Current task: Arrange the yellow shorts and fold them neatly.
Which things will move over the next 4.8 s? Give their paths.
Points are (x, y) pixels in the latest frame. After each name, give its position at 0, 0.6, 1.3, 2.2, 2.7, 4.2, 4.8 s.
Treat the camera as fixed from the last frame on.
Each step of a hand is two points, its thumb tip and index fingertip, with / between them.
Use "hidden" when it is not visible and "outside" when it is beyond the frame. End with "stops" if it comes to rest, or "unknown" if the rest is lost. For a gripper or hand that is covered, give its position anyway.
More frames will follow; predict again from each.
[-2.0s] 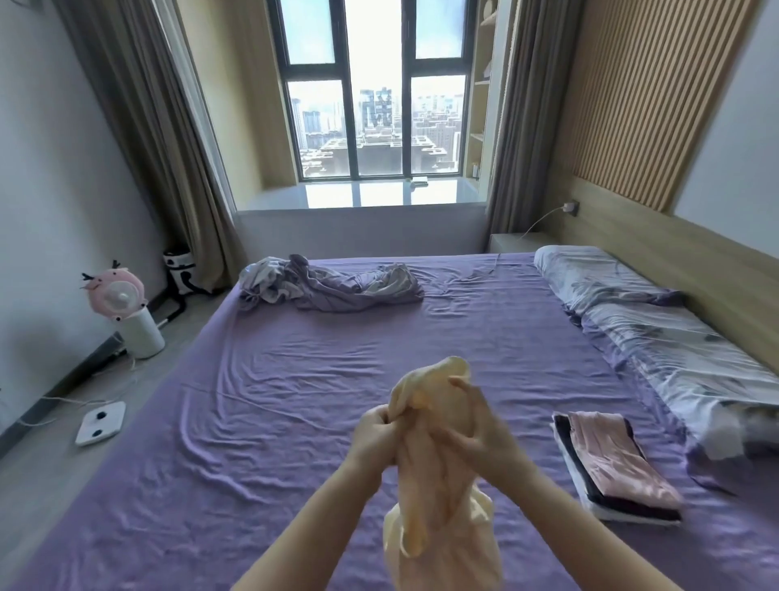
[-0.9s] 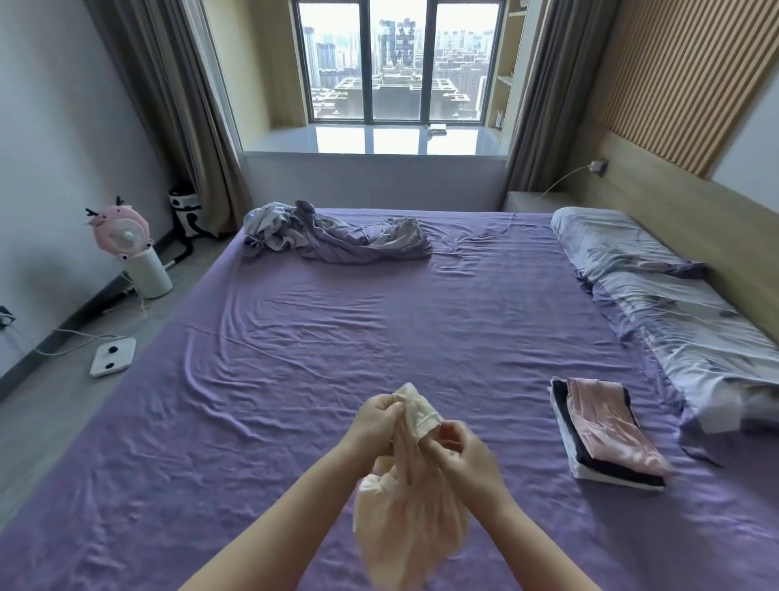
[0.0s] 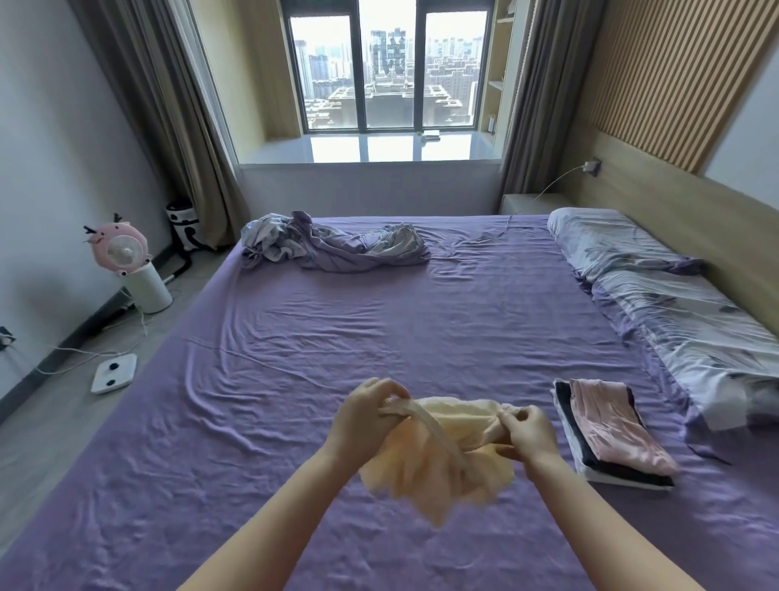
pale yellow shorts: (438, 456) (420, 474) (410, 422) (412, 429) (443, 428) (430, 436) (427, 433)
left hand: (404, 410)/(406, 398) (405, 393)/(395, 394) (335, 346)/(326, 344) (344, 377)/(332, 382) (352, 362)/(357, 344) (359, 376)/(365, 368) (349, 363)/(355, 372)
right hand: (497, 410)/(504, 417) (470, 420)/(478, 423) (465, 388)/(463, 379) (533, 365)/(522, 363) (534, 372)/(523, 363) (497, 404)/(498, 382) (497, 382)/(513, 389)

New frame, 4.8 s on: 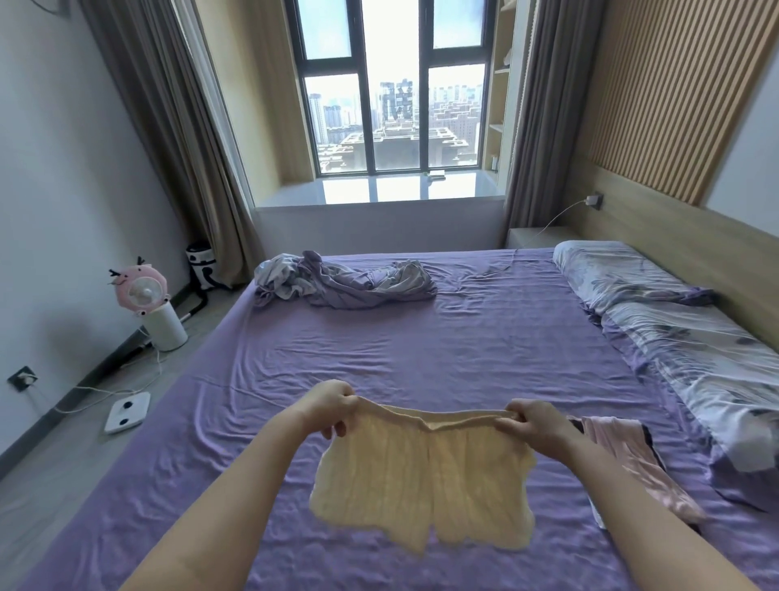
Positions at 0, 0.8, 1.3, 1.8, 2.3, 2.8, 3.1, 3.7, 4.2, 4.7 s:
pale yellow shorts: (426, 475) (430, 488) (396, 466) (417, 480) (414, 448) (420, 444) (422, 510) (423, 542) (425, 505) (422, 504)
left hand: (348, 403)/(354, 411) (424, 425)/(419, 417) (370, 391)/(388, 383) (361, 409)/(374, 404) (393, 405)/(388, 398) (384, 494)/(385, 479) (395, 566)/(386, 582) outside (411, 497)/(393, 470) (390, 490)/(372, 464)
right hand: (496, 422)/(512, 428) (437, 417)/(423, 418) (439, 443)/(461, 438) (441, 425)/(434, 402) (445, 401)/(447, 397) (449, 492)/(444, 483) (448, 578)/(441, 569) outside (442, 486)/(448, 476) (441, 483)/(445, 456)

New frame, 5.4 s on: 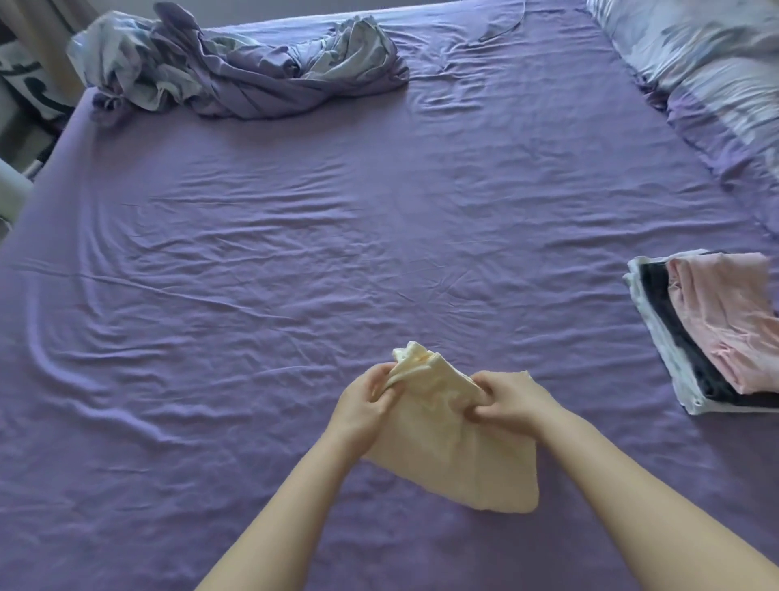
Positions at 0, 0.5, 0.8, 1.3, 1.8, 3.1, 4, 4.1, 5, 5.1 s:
pale yellow shorts: (453, 436) (611, 424) outside outside outside (750, 323) outside outside outside outside
stack of folded pink, black and white clothes: (714, 330) (714, 330) (714, 330) (714, 330) (714, 330) (743, 316) (700, 289) (739, 288) outside outside
left hand: (401, 385)/(407, 369) (551, 339)/(571, 330) (707, 343)/(712, 329) outside outside (719, 299)/(660, 279) outside outside outside outside
right hand: (472, 405)/(474, 398) (635, 395)/(658, 402) outside outside outside (754, 320)/outside outside outside outside outside

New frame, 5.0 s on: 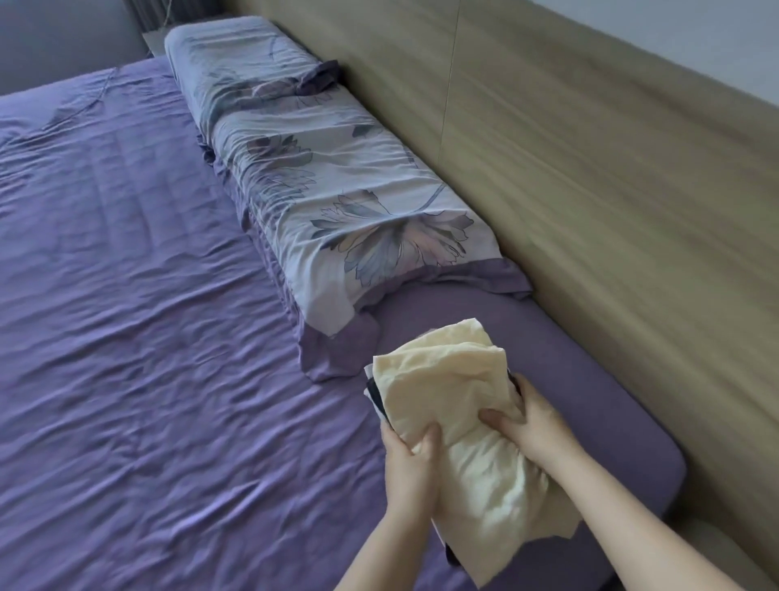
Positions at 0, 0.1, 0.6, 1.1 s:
pale yellow shorts: (465, 441) (464, 442) (469, 437) (453, 399)
left hand: (436, 426)/(398, 403) (431, 424)/(374, 399) (495, 472)/(424, 379) (435, 395)/(409, 332)
right hand: (475, 413)/(493, 375) (479, 408)/(512, 362) (475, 402)/(481, 355) (468, 376)/(471, 314)

